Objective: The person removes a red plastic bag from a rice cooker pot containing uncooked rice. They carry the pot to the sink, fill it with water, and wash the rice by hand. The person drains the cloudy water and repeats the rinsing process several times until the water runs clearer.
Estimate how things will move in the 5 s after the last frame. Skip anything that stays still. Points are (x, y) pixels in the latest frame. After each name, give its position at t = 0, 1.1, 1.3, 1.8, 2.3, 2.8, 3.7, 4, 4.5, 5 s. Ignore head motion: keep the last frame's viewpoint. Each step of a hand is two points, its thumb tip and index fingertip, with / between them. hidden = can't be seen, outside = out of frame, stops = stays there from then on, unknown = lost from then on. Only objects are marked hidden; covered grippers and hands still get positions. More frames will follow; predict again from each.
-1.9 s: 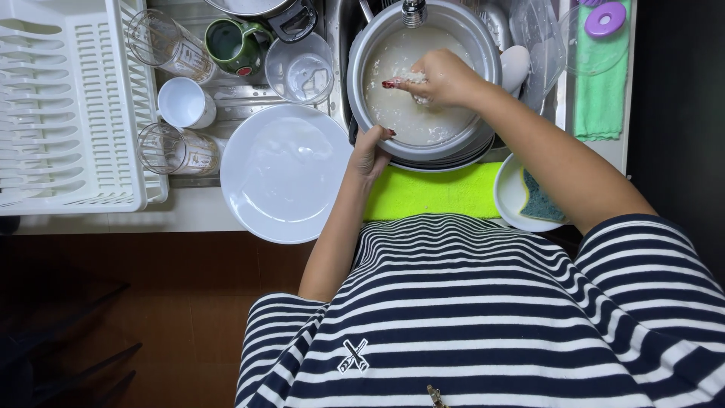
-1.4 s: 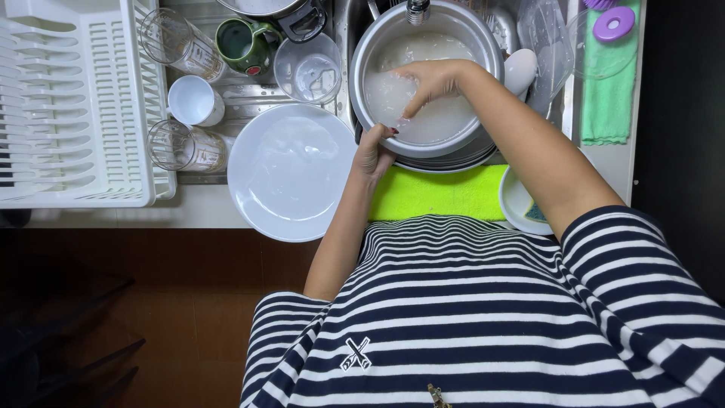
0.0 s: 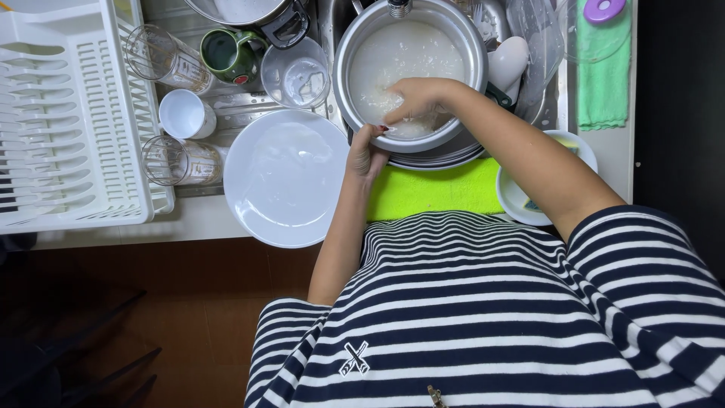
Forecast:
left hand: (378, 130)/(382, 119) (376, 131)/(378, 118) (376, 129)/(377, 115) (376, 129)/(375, 113) (374, 128)/(376, 118) (377, 130)/(376, 107) (379, 128)/(380, 103) (376, 130)/(374, 116) (374, 128)/(376, 117) (379, 130)/(376, 102)
right hand: (387, 124)/(387, 114) (395, 126)/(368, 101) (396, 121)/(385, 111) (410, 86)/(417, 52) (394, 126)/(393, 109) (389, 66)/(400, 72) (398, 124)/(388, 117) (412, 61)/(410, 59) (396, 119)/(400, 89) (378, 89)/(395, 99)

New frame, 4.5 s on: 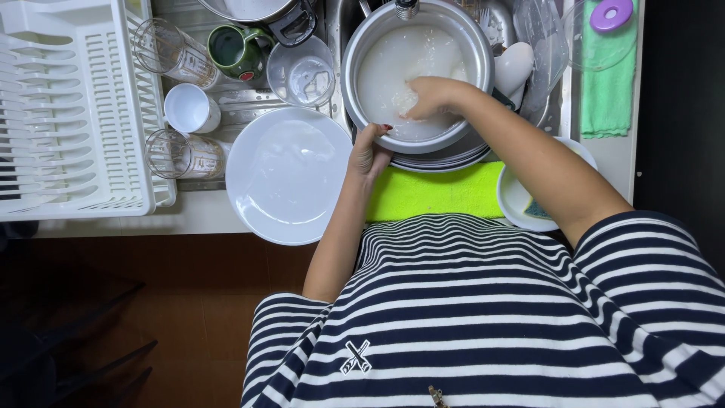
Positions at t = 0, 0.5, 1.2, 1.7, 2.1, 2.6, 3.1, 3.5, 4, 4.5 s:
left hand: (382, 128)/(384, 117) (387, 130)/(385, 102) (386, 131)/(385, 108) stops
right hand: (404, 120)/(409, 90) (388, 89)/(404, 99) (403, 122)/(374, 99) (395, 90)/(415, 88) (413, 92)/(430, 59) (386, 121)/(379, 114) (387, 98)/(415, 97) (389, 115)/(381, 75) (399, 104)/(402, 107) (395, 123)/(369, 68)

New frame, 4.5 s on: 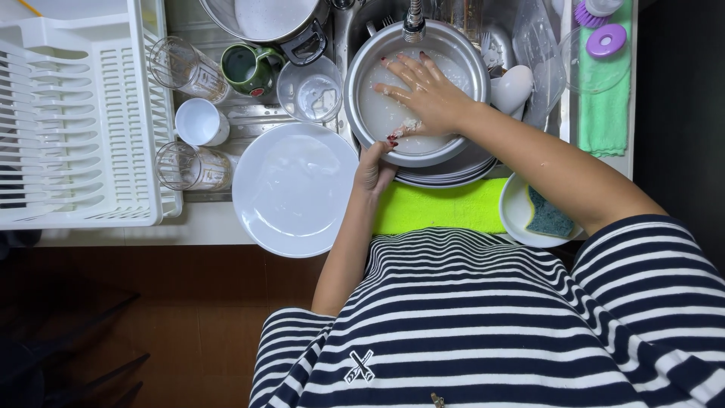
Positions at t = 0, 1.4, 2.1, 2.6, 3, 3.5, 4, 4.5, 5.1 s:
silver rice cooker pot with rice: (417, 93) (411, 95) (410, 92) (412, 94) (414, 93) (411, 101) (407, 107) (398, 122) (392, 132)
left hand: (388, 147)/(385, 123) (385, 146)/(380, 126) (385, 145)/(378, 124) (387, 148)/(378, 123) (393, 143)/(369, 115) (387, 139)/(367, 118) (379, 141)/(361, 122) (372, 156)/(354, 138) (368, 166)/(350, 149)
right hand: (397, 139)/(373, 86) (490, 46)/(489, 10) (487, 12)/(493, 12) (434, 8)/(442, 13) (448, 33)/(446, 33) (465, 78)/(468, 67) (470, 92)/(472, 81) (458, 99)/(460, 88) (452, 110)/(452, 102)

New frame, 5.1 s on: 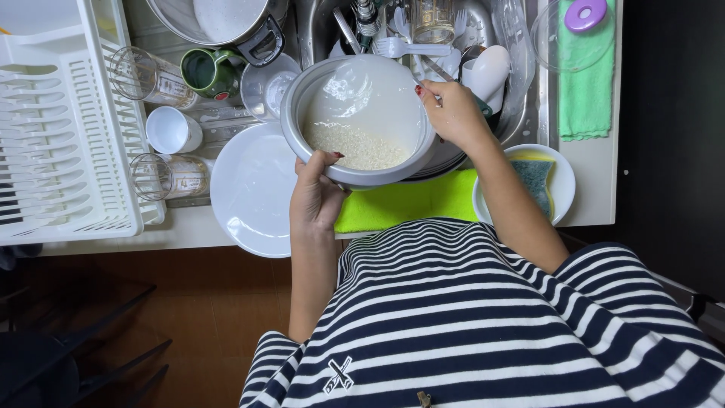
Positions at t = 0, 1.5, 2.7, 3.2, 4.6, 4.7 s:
silver rice cooker pot with rice: (358, 120) (342, 123) (340, 116) (340, 116) (337, 122) (338, 123)
left hand: (331, 158)/(316, 141) (322, 160)/(280, 140) (330, 151)/(272, 136) stops
right hand: (421, 92)/(423, 82) (406, 100)/(403, 96) (402, 98)/(399, 92) (402, 99)/(398, 94) (397, 104)/(392, 103) (397, 104)/(392, 105)

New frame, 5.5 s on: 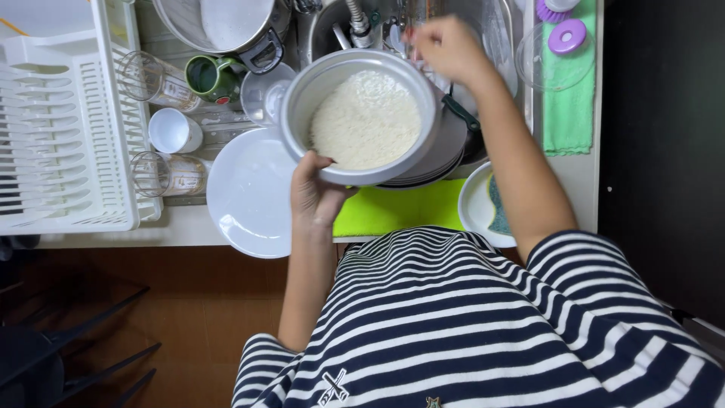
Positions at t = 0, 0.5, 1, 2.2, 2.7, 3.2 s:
silver rice cooker pot with rice: (359, 117) (383, 103) (374, 91) (375, 98) stops
flexible chrome faucet: (360, 27) (360, 27) (360, 27) (382, 44) (383, 35) (360, 43)
left hand: (326, 161)/(326, 155) (356, 139)/(350, 125) (350, 140)/(350, 125) (351, 150)/(345, 127) (351, 152)/(338, 121) (351, 151)/(337, 122)
right hand: (415, 37)/(412, 50) outside outside (368, 29)/(377, 29) (377, 26)/(394, 30) (357, 32)/(363, 33)

